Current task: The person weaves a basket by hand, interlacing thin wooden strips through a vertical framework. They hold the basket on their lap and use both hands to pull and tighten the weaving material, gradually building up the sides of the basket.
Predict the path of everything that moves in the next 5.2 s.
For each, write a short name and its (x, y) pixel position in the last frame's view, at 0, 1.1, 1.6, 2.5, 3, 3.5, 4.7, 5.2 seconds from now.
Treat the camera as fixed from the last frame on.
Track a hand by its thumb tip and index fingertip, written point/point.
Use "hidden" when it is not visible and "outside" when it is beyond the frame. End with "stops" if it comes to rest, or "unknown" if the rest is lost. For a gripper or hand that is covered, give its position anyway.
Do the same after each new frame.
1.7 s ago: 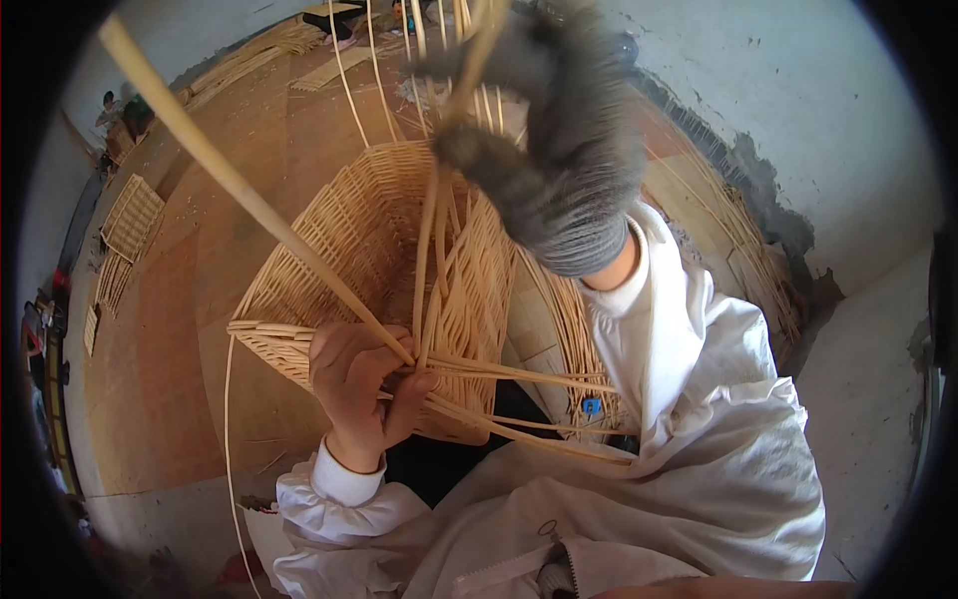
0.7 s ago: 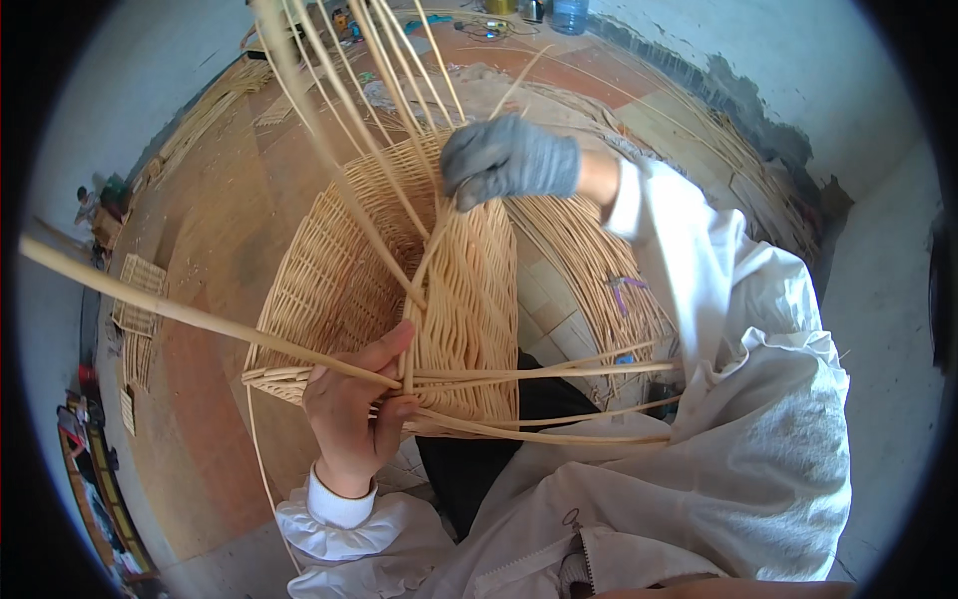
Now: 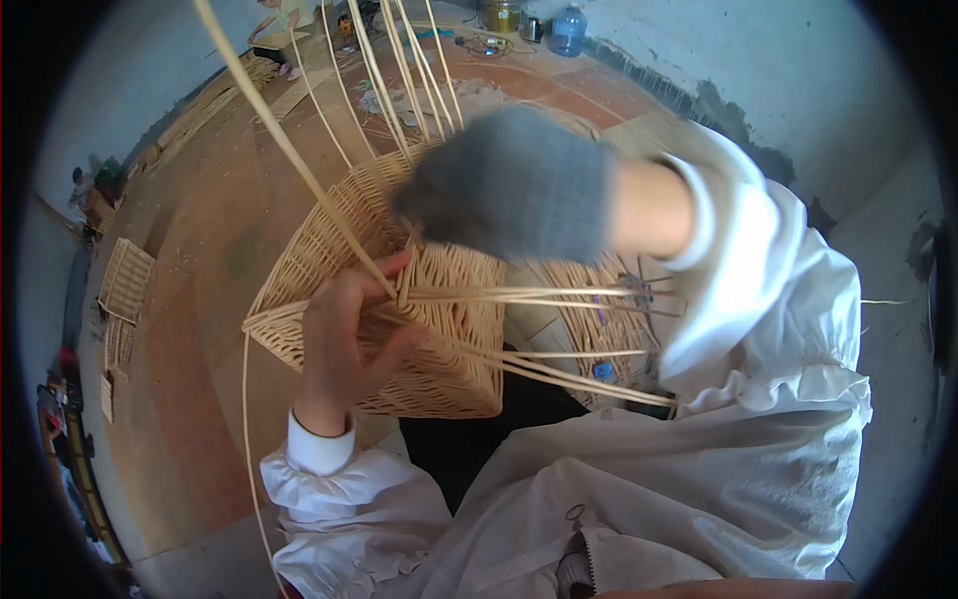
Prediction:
woven wicker basket: (392, 285) (383, 341) (420, 333) (434, 283) (422, 289) (417, 298) (415, 380) (396, 359)
left hand: (425, 327)/(385, 301) (436, 308)/(398, 277) (445, 397)/(406, 370) (405, 337)/(367, 385) (393, 339)/(363, 389) (410, 392)/(380, 364) (440, 425)/(411, 449) (406, 425)/(382, 446)
right hand: (441, 225)/(432, 204) (450, 231)/(435, 215) (456, 302)/(473, 281) (516, 132)/(494, 148) (466, 102)/(411, 27) (463, 292)/(427, 261) (523, 99)/(423, 90) (496, 317)/(464, 266)

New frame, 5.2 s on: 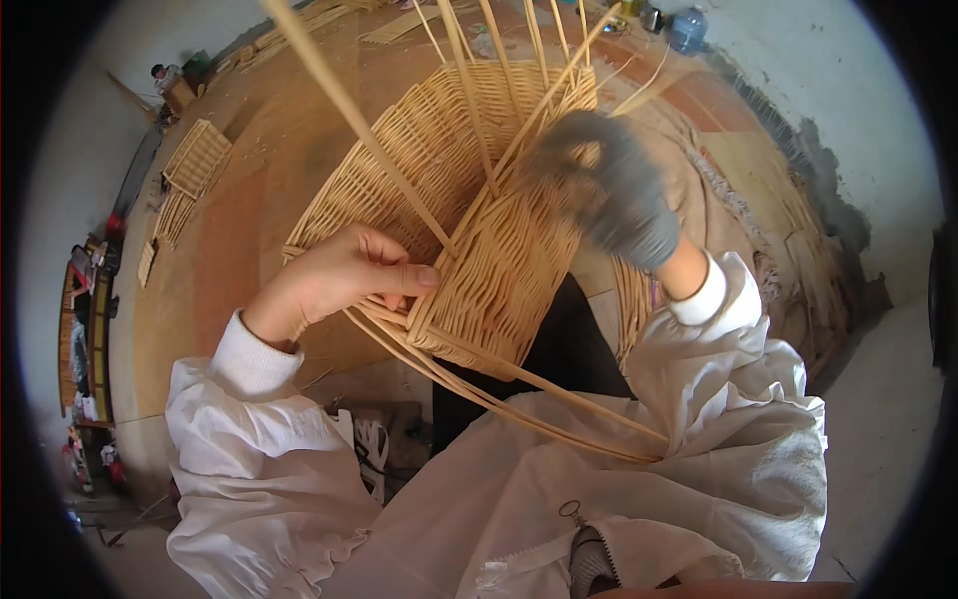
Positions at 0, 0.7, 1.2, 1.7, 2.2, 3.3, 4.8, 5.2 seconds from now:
woven wicker basket: (449, 217) (487, 204) (483, 194) (481, 186) (462, 200) (464, 191) (484, 173) (441, 205)
left hand: (438, 281)/(406, 305) (422, 226)/(432, 208) (424, 205)/(432, 210) (432, 201)/(452, 213) (415, 345)/(422, 246) (374, 313)/(394, 233) (434, 166)/(430, 175) (319, 235)/(339, 268)
right hand: (554, 204)/(537, 150) (534, 101)/(531, 73) (517, 132)/(527, 114) (487, 217)/(461, 168) (511, 204)/(477, 162) (506, 158)/(512, 132) (472, 162)/(469, 124) (470, 168)/(464, 117)

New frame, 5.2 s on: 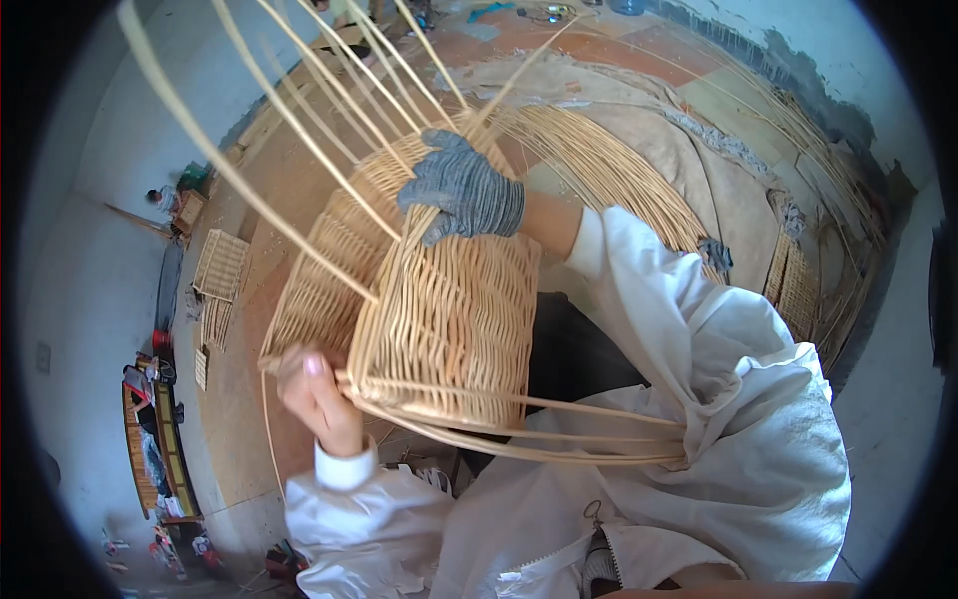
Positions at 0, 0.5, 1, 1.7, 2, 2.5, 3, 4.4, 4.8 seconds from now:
woven wicker basket: (412, 285) (433, 379) (448, 380) (454, 404) (443, 372) (415, 356) (406, 362) (416, 378) (435, 406)
left hand: (305, 356)/(337, 367) (416, 475)/(402, 466) (391, 424)/(388, 401) (334, 398)/(339, 397) (346, 383)/(371, 375) (388, 367)/(394, 362) (383, 364)/(392, 347) (390, 380)/(405, 376) (392, 458)/(392, 454)
right hand: (424, 245)/(407, 197) (425, 413)/(378, 357) (405, 416)/(380, 352) (395, 398)/(387, 357) (316, 297)/(320, 270) (415, 246)/(418, 227) (425, 279)/(438, 275) (403, 361)/(394, 345) (390, 386)/(376, 340)

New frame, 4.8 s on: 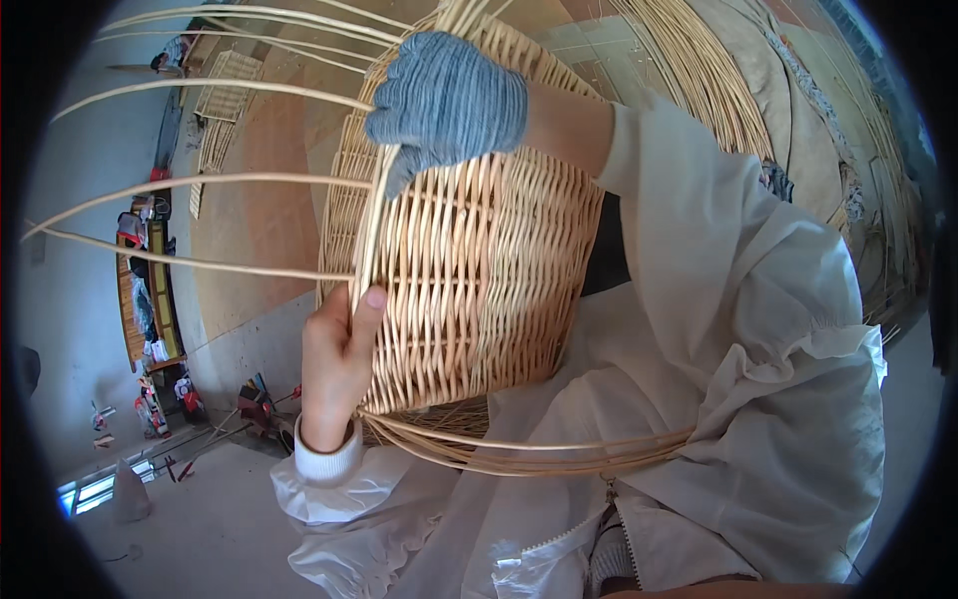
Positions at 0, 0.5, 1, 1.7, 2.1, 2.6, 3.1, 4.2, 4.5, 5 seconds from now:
woven wicker basket: (457, 232) (468, 241) (459, 240) (478, 158) (445, 181) (440, 192) (433, 192) (466, 204) (475, 223) (468, 225)
left hand: (382, 300)/(383, 295) (367, 220)/(376, 186) (310, 179)/(320, 179) (409, 142)/(423, 135) (429, 139)/(446, 110) (479, 136)/(466, 104) (458, 123)/(458, 109) (379, 224)/(423, 192) (427, 229)/(411, 212) (264, 175)/(263, 126)
right hand: (398, 195)/(390, 133) (408, 182)/(392, 115) (430, 196)/(412, 138) outside (563, 18)/outside outside (350, 7)/outside (474, 155)/(418, 88) (442, 111)/(404, 50) (422, 125)/(403, 62)

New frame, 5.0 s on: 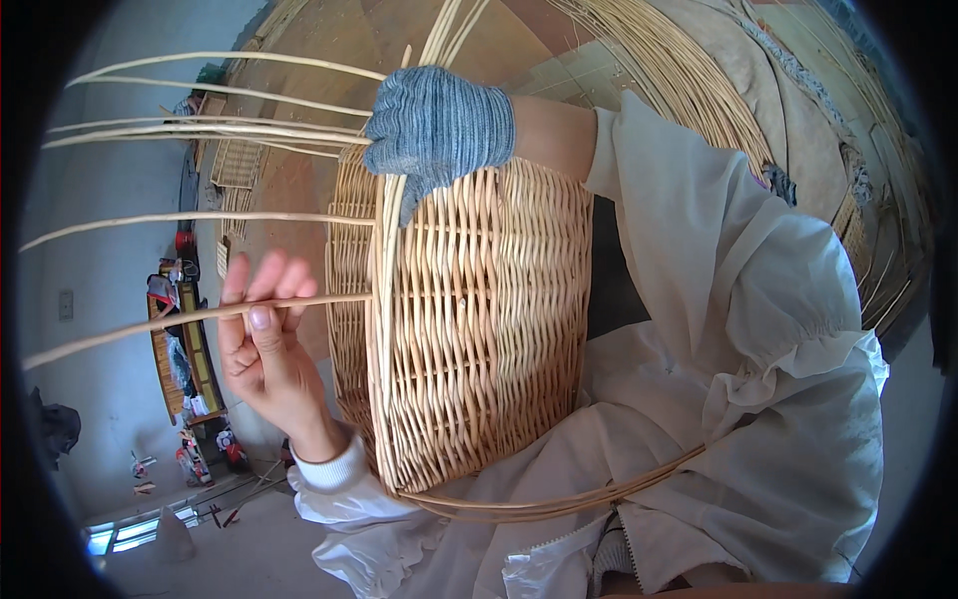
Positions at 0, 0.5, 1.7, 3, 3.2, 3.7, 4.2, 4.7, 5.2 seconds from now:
woven wicker basket: (457, 299) (458, 289) (437, 244) (435, 242) (433, 242) (438, 246) (448, 227) (449, 244) (464, 244)
left hand: (275, 299)/(267, 258) (281, 272)/(288, 257) (418, 158)/(430, 143) (408, 136)/(416, 153) (410, 132)/(418, 148) (429, 125)/(409, 136) (428, 132)/(409, 144) (377, 166)/(398, 169) (397, 229)/(385, 253)
right hand: (403, 217)/(377, 160) (417, 210)/(395, 164) (520, 8)/outside (451, 73)/(430, 75) (481, 100)/(447, 97) (435, 57)/(425, 42) (237, 48)/(192, 45) (449, 163)/(411, 103) (431, 138)/(401, 93)

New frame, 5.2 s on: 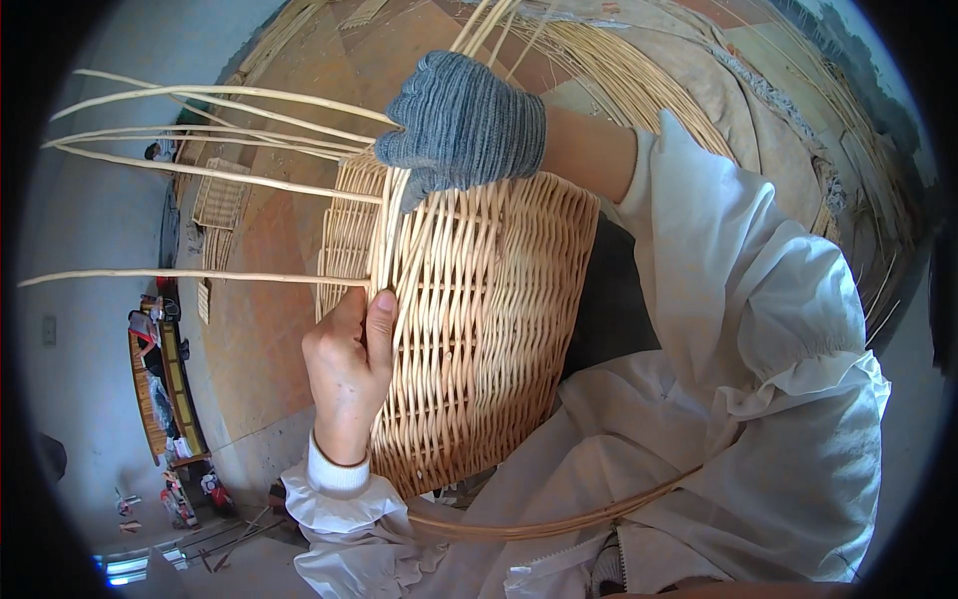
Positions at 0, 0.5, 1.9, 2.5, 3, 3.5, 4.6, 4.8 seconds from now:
woven wicker basket: (455, 307) (461, 312) (426, 296) (436, 270) (441, 269) (441, 249) (411, 263) (427, 274)
left hand: (388, 295)/(375, 318) (370, 228)/(378, 205) (208, 42)/(206, 33) (374, 85)/(384, 66) (438, 209)/(416, 146) (441, 209)/(420, 141) (453, 202)/(450, 152) (375, 246)/(375, 186)
right hand: (418, 197)/(386, 149) (408, 195)/(393, 146) (437, 226)/(422, 164) (419, 44)/(411, 44) (463, 114)/(471, 105) (480, 147)/(444, 118) (465, 208)/(390, 153) (482, 169)/(453, 118)

